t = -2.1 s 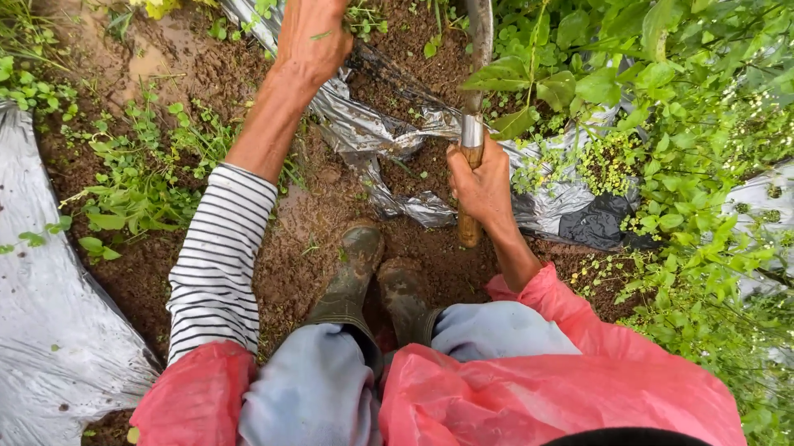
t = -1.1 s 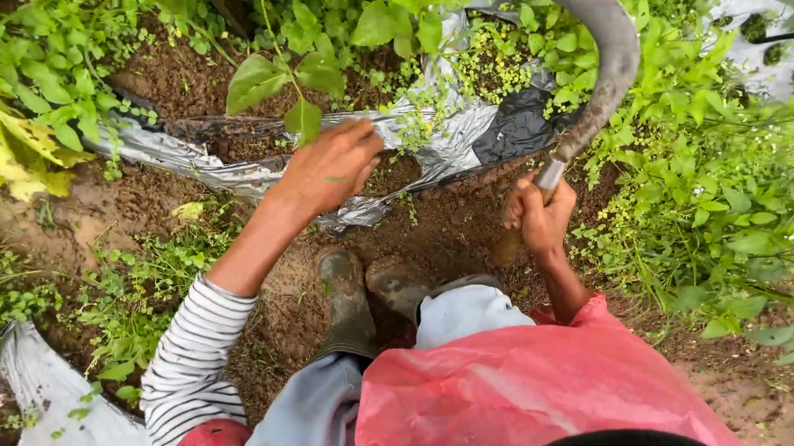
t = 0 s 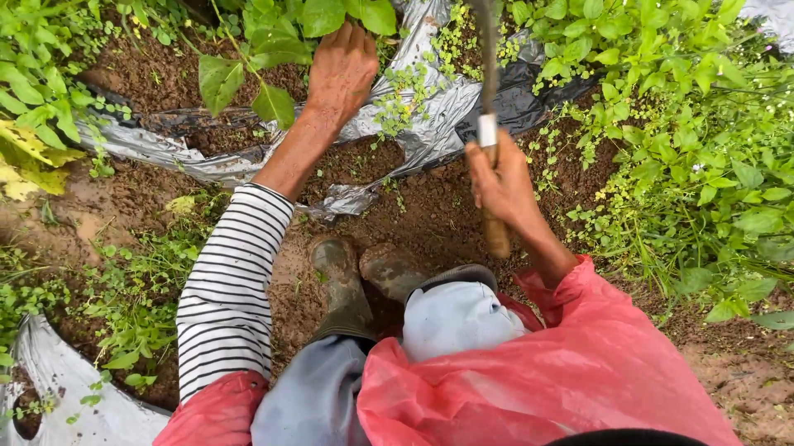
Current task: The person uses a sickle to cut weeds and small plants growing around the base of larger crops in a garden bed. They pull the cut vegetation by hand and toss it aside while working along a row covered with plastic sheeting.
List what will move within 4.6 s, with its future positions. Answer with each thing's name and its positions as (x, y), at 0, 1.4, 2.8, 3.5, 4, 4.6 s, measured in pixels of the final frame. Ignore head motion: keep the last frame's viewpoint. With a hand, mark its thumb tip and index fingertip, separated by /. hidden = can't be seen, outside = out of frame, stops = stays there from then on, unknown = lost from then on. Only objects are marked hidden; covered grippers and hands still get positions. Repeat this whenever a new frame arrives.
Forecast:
curved sickle with wooden handle: (488, 102) (493, 102) (458, 72) (471, 57) (463, 57) (431, 78)
bunch of leafy green weeds: hidden hidden (286, 99) (285, 108) (279, 113) (275, 112)
left hand: (358, 44)/(355, 49) (349, 102)/(363, 57) (327, 19)/(317, 24) (325, 38)/(316, 20) (322, 37)/(317, 19) (313, 39)/(307, 22)
right hand: (472, 149)/(476, 155) (477, 158)/(480, 162) (452, 129)/(458, 132) (449, 115)/(453, 114) (439, 118)/(441, 115) (432, 127)/(434, 131)

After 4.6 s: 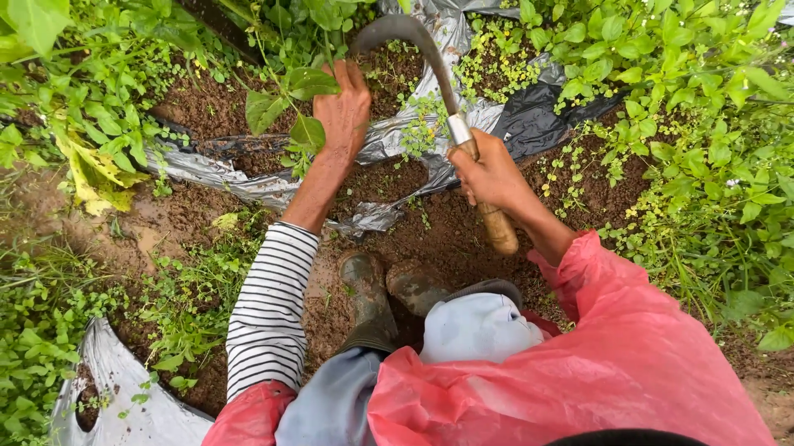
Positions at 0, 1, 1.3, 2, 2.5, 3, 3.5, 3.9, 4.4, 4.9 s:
curved sickle with wooden handle: (452, 107) (431, 102) (439, 100) (422, 107) (402, 120) (401, 118) (464, 124) (388, 117) (410, 135) (498, 111)
bunch of leafy green weeds: (310, 139) (277, 140) (282, 153) (281, 154) (277, 163) (255, 173) (269, 158) (255, 171) (262, 170) (306, 145)
left hand: (345, 73)/(340, 59) (321, 93)/(319, 86) (324, 108)/(317, 92) (328, 98)/(306, 75) (315, 102)/(318, 124) (282, 124)/(291, 100) (311, 108)/(312, 120) (275, 127)/(285, 113) (296, 127)/(310, 108) (349, 88)/(352, 84)
right hand: (453, 152)/(455, 155) (429, 158)/(429, 159) (432, 152)/(434, 156) (422, 157)/(430, 161) (419, 163)/(430, 164) (418, 165)/(426, 167) (463, 176)/(468, 178) (404, 163)/(411, 164) (427, 176)/(430, 175) (484, 163)/(486, 163)

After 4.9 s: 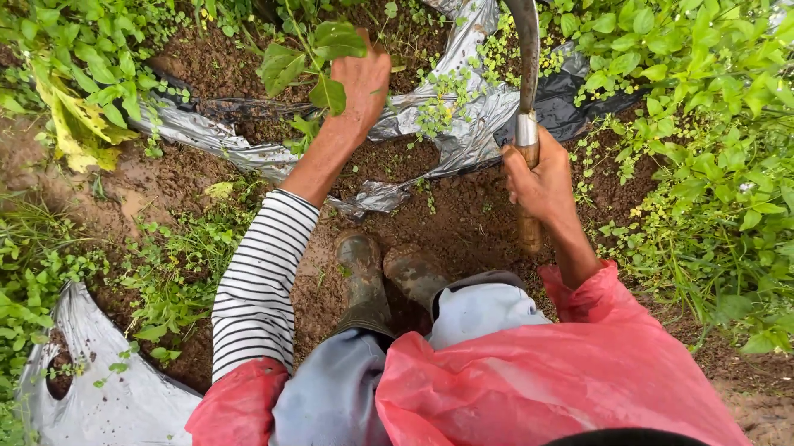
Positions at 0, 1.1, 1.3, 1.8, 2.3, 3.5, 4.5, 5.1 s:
curved sickle with wooden handle: (527, 97) (526, 98) (537, 110) (569, 139) (555, 143) (557, 165) (526, 37) (518, 25)
bunch of leafy green weeds: (316, 118) (314, 108) (361, 83) (382, 89) (373, 80) (369, 39) outside (322, 4)
left hand: (367, 61)/(370, 57) (378, 70)/(375, 76) (430, 112)/(435, 62) (431, 96)/(434, 87) (424, 97)/(426, 90) (425, 61)/(425, 57) outside (362, 9)/outside
right hand: (507, 150)/(509, 151) (503, 152)/(506, 154) (515, 163)/(518, 167) (550, 195)/(551, 196) (545, 193)/(546, 195) (553, 215)/(556, 222) (493, 96)/(496, 97) (484, 92)/(483, 94)

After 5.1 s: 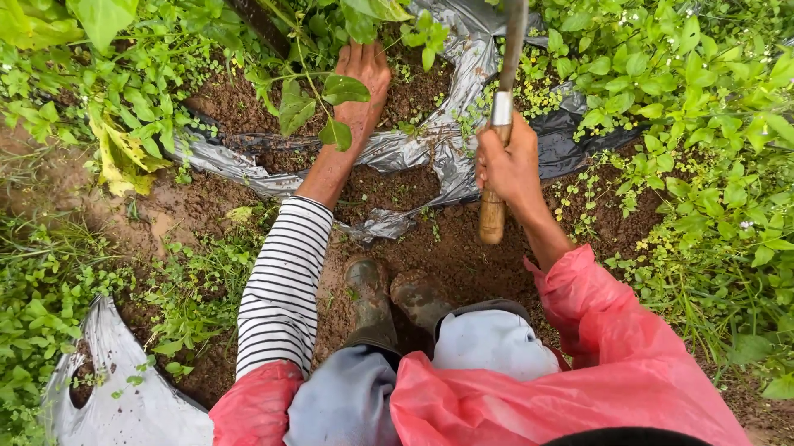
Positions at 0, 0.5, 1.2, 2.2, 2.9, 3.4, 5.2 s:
curved sickle with wooden handle: (507, 77) (501, 86) (474, 92) (481, 66) (452, 81) (492, 63) (469, 88)
bunch of leafy green weeds: (337, 56) (351, 58) (320, 63) (312, 64) (321, 65) (331, 81) (339, 106)
left hand: (372, 59)/(368, 43) (400, 57)/(430, 33) (380, 59)/(378, 53) (361, 63)/(360, 64) (358, 53)/(365, 45) (337, 83)/(345, 56) (382, 94)/(388, 71)
right hand: (479, 135)/(478, 137) (481, 141)/(483, 141) (472, 144)/(473, 144) (465, 118)/(463, 115) (445, 129)/(445, 131) (463, 119)/(464, 120) (474, 135)/(474, 133)

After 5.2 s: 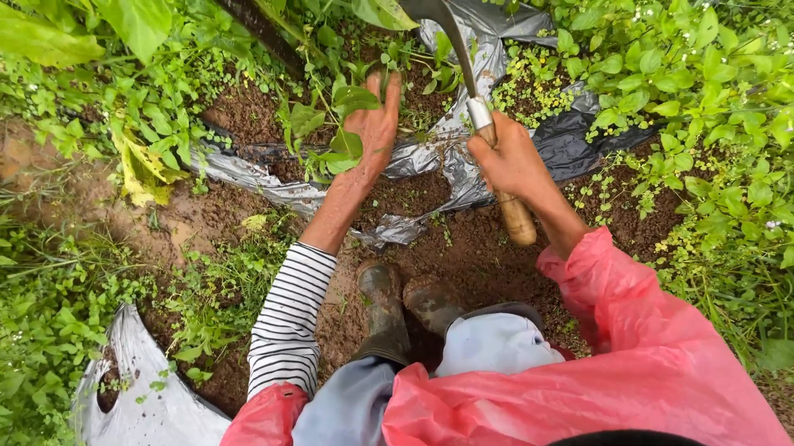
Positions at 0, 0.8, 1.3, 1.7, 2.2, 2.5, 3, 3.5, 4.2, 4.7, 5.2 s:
curved sickle with wooden handle: (471, 89) (451, 93) (475, 112) (460, 129) (434, 136) (416, 136) (393, 118) (342, 120) (388, 131) (376, 113) (339, 97)
bunch of leafy green weeds: (341, 109) (317, 135) (306, 143) (287, 146) (253, 156) (232, 108) (230, 101) (242, 125) (243, 136) (237, 140) (186, 145)
left hand: (385, 95)/(390, 72) (365, 125)/(367, 89) (342, 101)/(328, 79) (327, 94)/(315, 82) (299, 115)/(308, 127) (297, 96)/(290, 78) (289, 69)/(274, 33) (281, 84)/(274, 76) (276, 97)/(277, 93) (270, 109)/(272, 101) (212, 110)/(210, 92)
right hand: (477, 137)/(477, 135) (462, 135)/(460, 140) (472, 168)/(477, 169) (472, 182)/(479, 184) (444, 182)/(454, 183) (427, 182)/(433, 180) (389, 176)/(397, 180) (353, 164)/(368, 184) (397, 189)/(402, 190) (378, 173)/(381, 178) (354, 158)/(359, 164)

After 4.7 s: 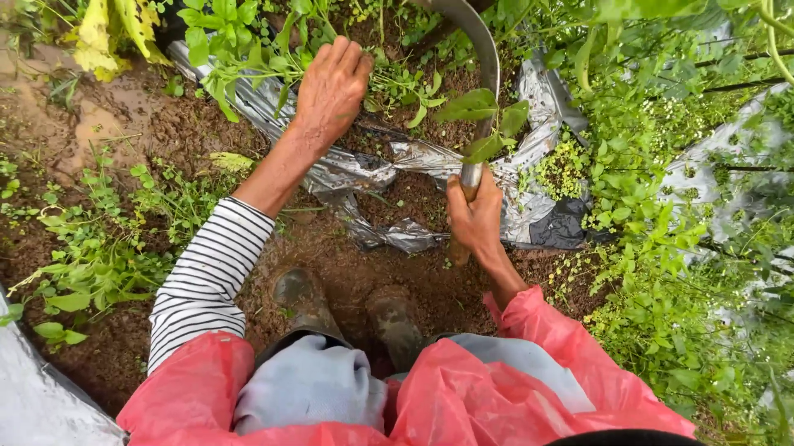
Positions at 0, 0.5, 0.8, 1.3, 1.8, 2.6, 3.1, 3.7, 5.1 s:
curved sickle with wooden handle: (481, 130) (465, 100) (447, 76) (428, 74) (440, 91) (449, 95) (418, 47) (439, 81) (448, 111)
bunch of leafy green weeds: (295, 72) (253, 46) (303, 13) (304, 3) outside (276, 6) (266, 2) (240, 23) (275, 34)
left hand: (354, 63)/(359, 56) (309, 29)/(325, 11) (383, 13)/outside outside (359, 8)/outside outside outside (301, 13)/(300, 4) (349, 43)/(356, 8)
right hand: (451, 182)/(451, 188) (444, 160)/(449, 168) (423, 128)/(432, 130) (405, 122)/(414, 127) (418, 141)/(424, 147) (426, 139)/(433, 138) (405, 106)/(408, 112) (412, 130)/(414, 134) (432, 157)/(435, 169)

